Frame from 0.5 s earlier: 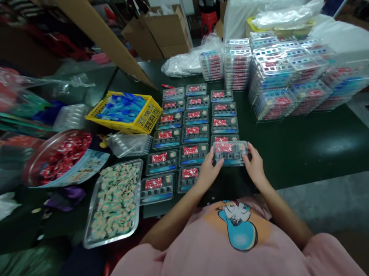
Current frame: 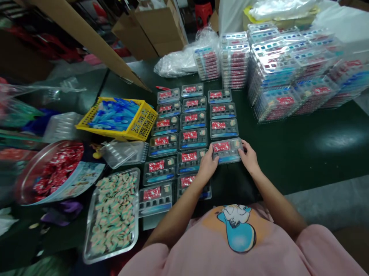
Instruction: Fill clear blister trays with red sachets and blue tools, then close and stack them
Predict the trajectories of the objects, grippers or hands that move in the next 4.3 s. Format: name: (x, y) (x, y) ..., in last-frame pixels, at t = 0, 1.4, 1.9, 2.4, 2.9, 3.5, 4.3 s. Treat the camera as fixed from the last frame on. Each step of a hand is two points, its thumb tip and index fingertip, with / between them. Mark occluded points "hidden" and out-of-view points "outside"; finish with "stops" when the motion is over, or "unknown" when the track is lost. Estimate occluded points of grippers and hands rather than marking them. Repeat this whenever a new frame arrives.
clear blister tray with red sachet and blue pen: (227, 150) (232, 159) (238, 164) (241, 166) (234, 175) (222, 172) (237, 155)
clear blister tray with red sachet and blue pen: (226, 147) (226, 147) (226, 147) (226, 147) (226, 147) (230, 148) (239, 162)
left hand: (219, 157)/(214, 143) (221, 157)/(214, 149) (233, 169)/(218, 149) (236, 172)/(221, 151) (228, 179)/(215, 160) (216, 175)/(200, 159) (232, 157)/(218, 142)
right hand: (240, 150)/(240, 140) (245, 161)/(247, 148) (252, 168)/(255, 154) (255, 171)/(258, 155) (255, 169)/(252, 158) (238, 159)/(232, 156) (258, 157)/(255, 150)

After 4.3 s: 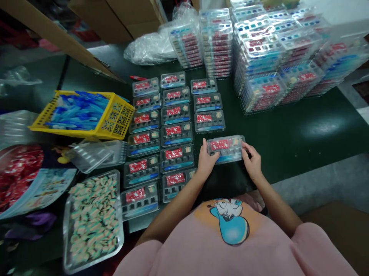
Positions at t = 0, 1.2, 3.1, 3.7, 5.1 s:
clear blister tray with red sachet and blue pen: (225, 149) (210, 120) (200, 79) (207, 91) (342, 82)
clear blister tray with red sachet and blue pen: (209, 121) (211, 129) hidden hidden hidden
left hand: (219, 152)/(204, 137) (200, 121)/(198, 113) (190, 73)/(194, 77) (194, 90)/(195, 87) (338, 75)/(320, 71)
right hand: (244, 150)/(241, 143) (223, 118)/(223, 112) (209, 74)/(211, 74) (223, 91)/(228, 83) outside/(357, 80)

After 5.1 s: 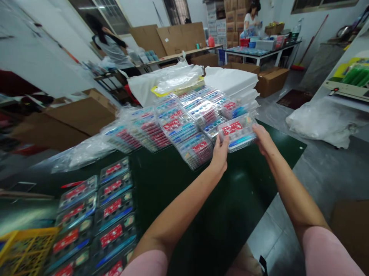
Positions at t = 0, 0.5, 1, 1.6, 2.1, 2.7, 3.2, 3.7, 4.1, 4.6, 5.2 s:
clear blister tray with red sachet and blue pen: (238, 133) (186, 137) (189, 137) (187, 138) (184, 134) (185, 109) (229, 118) (217, 123) stops
left hand: (228, 135)/(222, 130) (171, 140)/(175, 142) (176, 139)/(176, 136) (175, 141)/(172, 136) unknown
right hand: (253, 125)/(250, 125) (197, 128)/(200, 129) (201, 128)/(204, 128) (194, 142)/(199, 126) (194, 140)/(194, 123) (200, 110)/(208, 95) (238, 119)/(247, 111) (225, 121)/(233, 116) (220, 125)/(233, 118) (223, 129)/(230, 120) (224, 130)/(219, 126)

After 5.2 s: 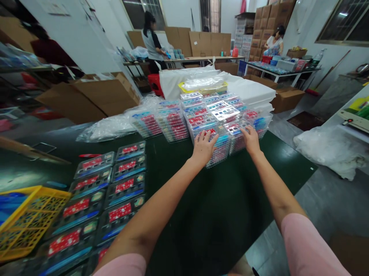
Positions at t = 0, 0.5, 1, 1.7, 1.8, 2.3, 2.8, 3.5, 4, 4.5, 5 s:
clear blister tray with red sachet and blue pen: hidden hidden hidden hidden hidden hidden hidden outside outside (118, 269) (134, 270)
clear blister tray with red sachet and blue pen: hidden hidden hidden hidden hidden hidden (121, 264) (121, 264) (121, 264) (128, 275) outside
left hand: (214, 147)/(217, 136) (214, 147)/(218, 136) (231, 142)/(234, 132) (235, 133)/(237, 131) (235, 132)/(237, 131) (235, 133)/(239, 131) (212, 211)/(221, 194) outside outside outside/(92, 273) outside/(109, 270)
right hand: (244, 134)/(240, 130) (246, 134)/(241, 126) (255, 129)/(252, 123) (252, 133)/(250, 125) (252, 132)/(252, 125) (251, 133)/(248, 125) (245, 145)/(243, 135) outside outside (139, 266)/(146, 244) (151, 264)/(157, 241)

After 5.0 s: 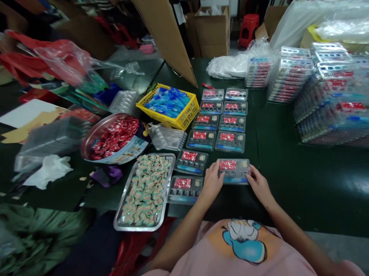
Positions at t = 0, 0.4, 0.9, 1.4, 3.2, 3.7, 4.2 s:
clear blister tray with red sachet and blue pen: (234, 170) (231, 147) (233, 145) (230, 121) (239, 80) (237, 83) (243, 89)
clear blister tray with red sachet and blue pen: (230, 141) (230, 141) (234, 154) hidden hidden hidden hidden
left hand: (222, 173)/(220, 160) (220, 151)/(214, 138) (223, 146)/(217, 137) (221, 119)/(216, 112) (232, 75)/(230, 75) (232, 75)/(232, 81) (236, 89)/(237, 93)
right hand: (247, 175)/(247, 165) (245, 155)/(246, 145) (245, 148)/(248, 139) (241, 122)/(244, 116) (248, 82)/(248, 83) (246, 81)/(245, 86) (257, 88)/(255, 89)

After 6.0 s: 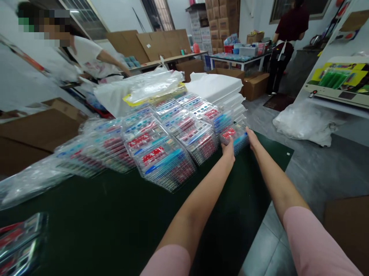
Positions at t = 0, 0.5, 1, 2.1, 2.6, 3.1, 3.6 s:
right hand: (246, 127)/(243, 130) (256, 125)/(255, 126) outside outside outside outside outside

